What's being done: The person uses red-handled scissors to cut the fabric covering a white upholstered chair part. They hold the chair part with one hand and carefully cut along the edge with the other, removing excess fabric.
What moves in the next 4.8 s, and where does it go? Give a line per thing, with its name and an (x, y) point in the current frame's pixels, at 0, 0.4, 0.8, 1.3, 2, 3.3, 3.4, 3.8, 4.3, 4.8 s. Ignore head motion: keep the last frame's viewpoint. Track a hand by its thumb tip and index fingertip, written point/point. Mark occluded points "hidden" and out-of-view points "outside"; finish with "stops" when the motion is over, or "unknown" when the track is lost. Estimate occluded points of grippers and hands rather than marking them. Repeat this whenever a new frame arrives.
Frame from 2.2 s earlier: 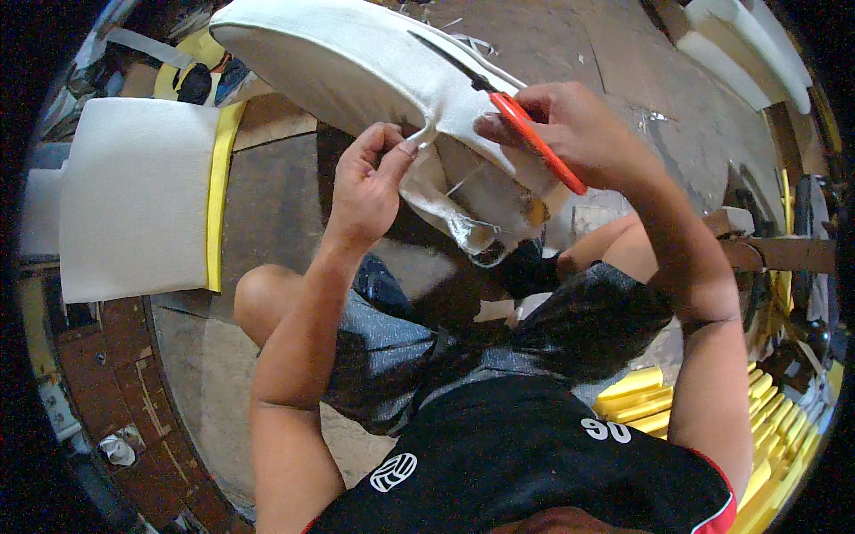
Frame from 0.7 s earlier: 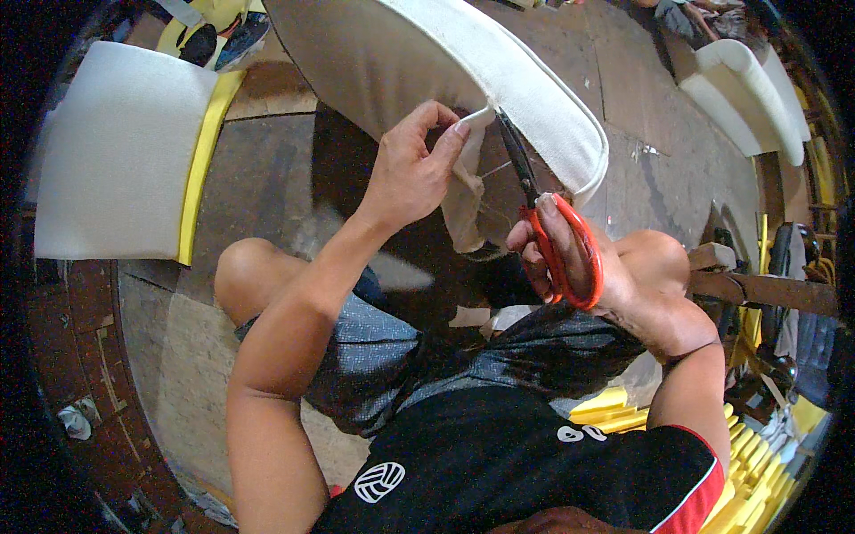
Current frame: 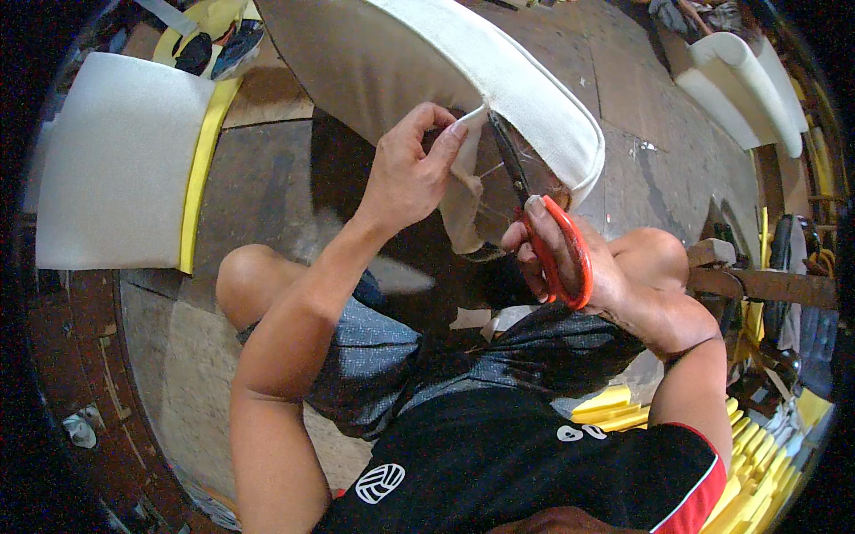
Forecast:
red-handled scissors: (532, 210) (531, 208) (532, 204) (533, 202) (525, 192) (514, 199) (513, 196) (509, 187) (513, 188) (505, 180)
left hand: (461, 127)/(457, 132) (462, 129)/(457, 132) (454, 133)/(453, 138) (440, 131)/(440, 136) (457, 141)/(454, 148) (440, 123)/(435, 133) (444, 123)/(438, 134) (446, 124)/(440, 134) (422, 114)/(421, 122) (441, 101)/(436, 107)
right hand: (530, 197)/(513, 249) (523, 199)/(508, 246) (518, 201)/(508, 242) (519, 198)/(510, 245) (513, 189)/(504, 227) (501, 196)/(493, 242) (499, 190)/(492, 238) (491, 182)/(488, 224) (495, 190)/(495, 230) (490, 178)/(487, 223)

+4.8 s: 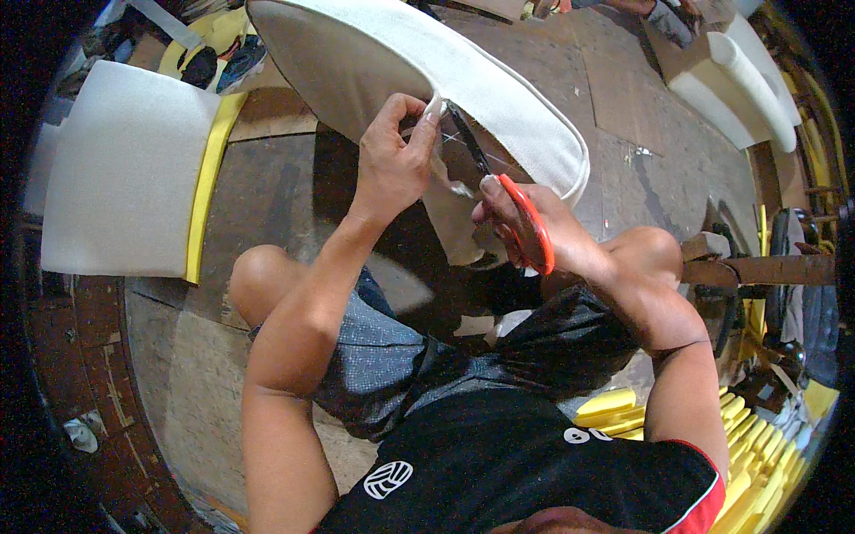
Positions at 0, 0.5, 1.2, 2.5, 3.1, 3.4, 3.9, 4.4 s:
red-handled scissors: (500, 183) (490, 176) (482, 171) (474, 161) (467, 155) stops
left hand: (438, 112)/(434, 118) (438, 116)/(432, 118) (426, 106)/(417, 100) (407, 102)/(405, 103) (414, 104)/(408, 106) (397, 105)/(392, 104) (401, 95)/(403, 91) (410, 96)/(409, 99)
right hand: (485, 180)/(485, 224) (474, 172)/(475, 217) (469, 168)/(468, 211) (462, 157)/(465, 204) (451, 149)/(457, 199) (450, 154)/(453, 199) (462, 147)/(460, 200) (450, 152)/(457, 200)

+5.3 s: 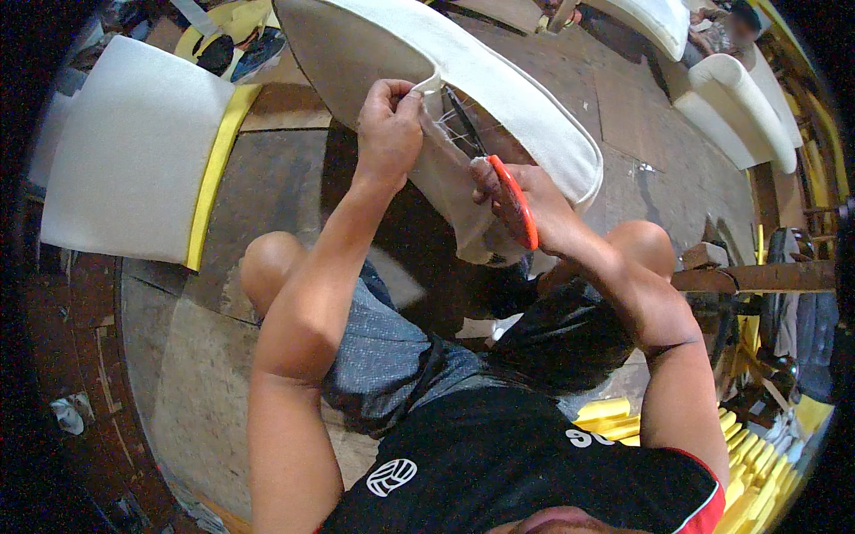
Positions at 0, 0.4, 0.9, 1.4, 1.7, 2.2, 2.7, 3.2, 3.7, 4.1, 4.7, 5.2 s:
red-handled scissors: (490, 160) (484, 150) (479, 149) (478, 150) (476, 145) (471, 140) (471, 141) (461, 137) (457, 133) (454, 134) (452, 125) (447, 135)
left hand: (415, 92)/(414, 92) (425, 94)/(424, 93) (430, 97)/(426, 99) (431, 92)/(421, 88) (425, 90)/(414, 86) (426, 93)/(415, 88) (392, 83)/(388, 84) (408, 92)/(404, 85) (412, 92)/(405, 88) (399, 87)/(392, 85) (406, 89)/(400, 89) (390, 84)/(383, 77)
right hand: (475, 166)/(477, 194) (474, 149)/(472, 194) (462, 152)/(470, 190) (461, 158)/(466, 190) (463, 145)/(464, 185) (460, 136)/(459, 183) (456, 143)/(461, 187) (452, 137)/(449, 182) (444, 129)/(446, 179) (443, 131)/(444, 181) (442, 122)/(441, 171) (430, 141)/(441, 181)

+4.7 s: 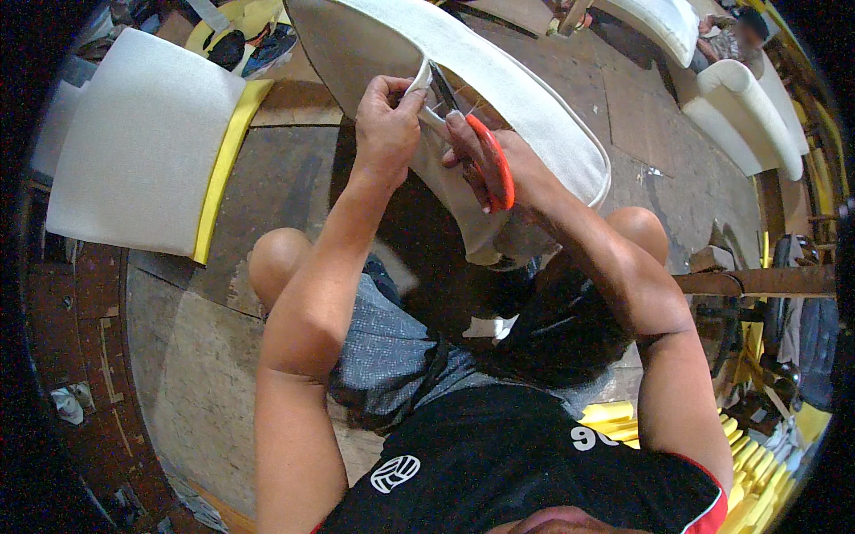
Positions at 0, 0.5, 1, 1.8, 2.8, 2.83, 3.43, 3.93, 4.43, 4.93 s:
red-handled scissors: (468, 124) (463, 133) (465, 123) (503, 103) (555, 75) (555, 75) (514, 72) (553, 60) (567, 74) (578, 72)
white upholstered chair part: (454, 96) (450, 96) (452, 97) (449, 106) (475, 120) (475, 120) (448, 126) (486, 132) (486, 133) (466, 119)
left hand: (422, 87)/(416, 87) (406, 81)/(400, 74) (413, 82)/(405, 79) (394, 82)/(392, 75) (466, 124)/(494, 98) (468, 122)/(495, 98) (320, 306)/(300, 232) unknown
right hand: (459, 120)/(455, 169) (446, 139)/(455, 179) (452, 118)/(451, 166) (472, 133)/(495, 120) (535, 109)/(531, 94) (534, 110)/(530, 95) (498, 112)/(499, 103) (523, 84)/(512, 86) (532, 86)/(518, 90) (545, 81)/(536, 81)

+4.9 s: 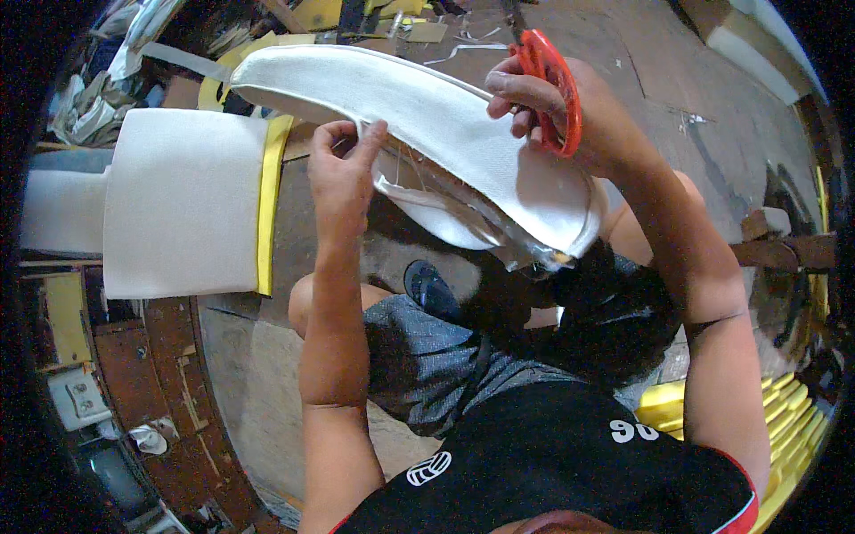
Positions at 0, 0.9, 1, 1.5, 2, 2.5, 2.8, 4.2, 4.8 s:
red-handled scissors: (532, 53) (514, 86) (504, 82) (500, 84) (541, 80) (450, 156) (462, 161) (462, 170) (447, 163)
white upholstered chair part: (434, 147) (450, 160) (455, 166) (459, 177) (444, 162) (410, 161) stops
left hand: (372, 120)/(359, 127) (367, 157)/(366, 150) (358, 154)/(356, 144) (348, 146)/(350, 145) (368, 142)/(370, 139) (370, 144)/(378, 146) (379, 147)/(380, 148) (371, 144)/(369, 143) (373, 142)/(370, 143)
right hand: (493, 83)/(492, 80) (502, 127)/(512, 123) (496, 126)/(504, 121) (486, 131)/(507, 122) (517, 101)/(517, 99) (427, 183)/(460, 210) (445, 171)/(483, 209) (453, 197)/(488, 216) (441, 190)/(477, 209)

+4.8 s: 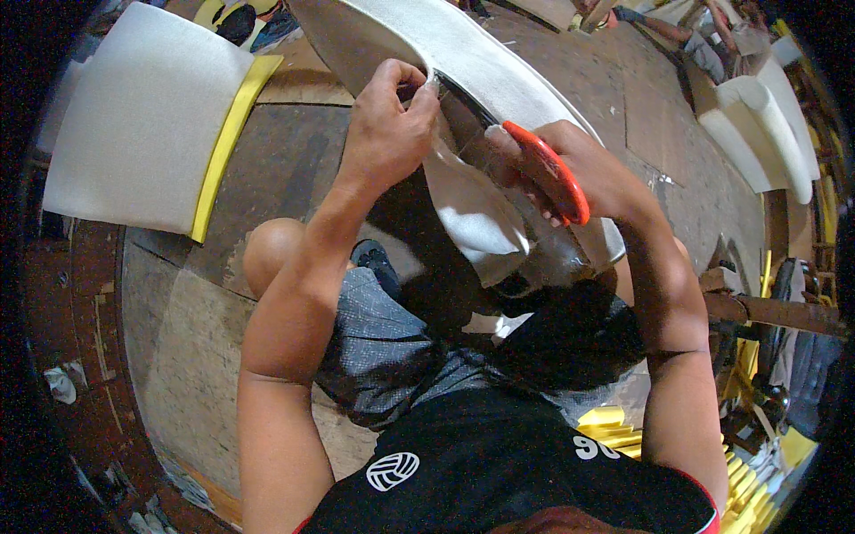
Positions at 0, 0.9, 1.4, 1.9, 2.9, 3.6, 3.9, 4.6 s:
red-handled scissors: (510, 133) (516, 133) (520, 127) (512, 120) (502, 114) (499, 107) (495, 105) (490, 107)
left hand: (434, 85)/(423, 85) (409, 77)/(405, 75) (432, 81)/(428, 81) (430, 79)/(428, 81) (412, 77)/(410, 77) (419, 68)/(417, 76) (423, 68)/(420, 77) (402, 78)/(402, 79)
right hand: (502, 155)/(515, 188) (517, 158)/(523, 176) (516, 143)/(520, 178) (512, 151)/(522, 174) (496, 129)/(508, 168) (492, 118)/(505, 163) (487, 119)/(504, 158) (485, 129)/(503, 158)

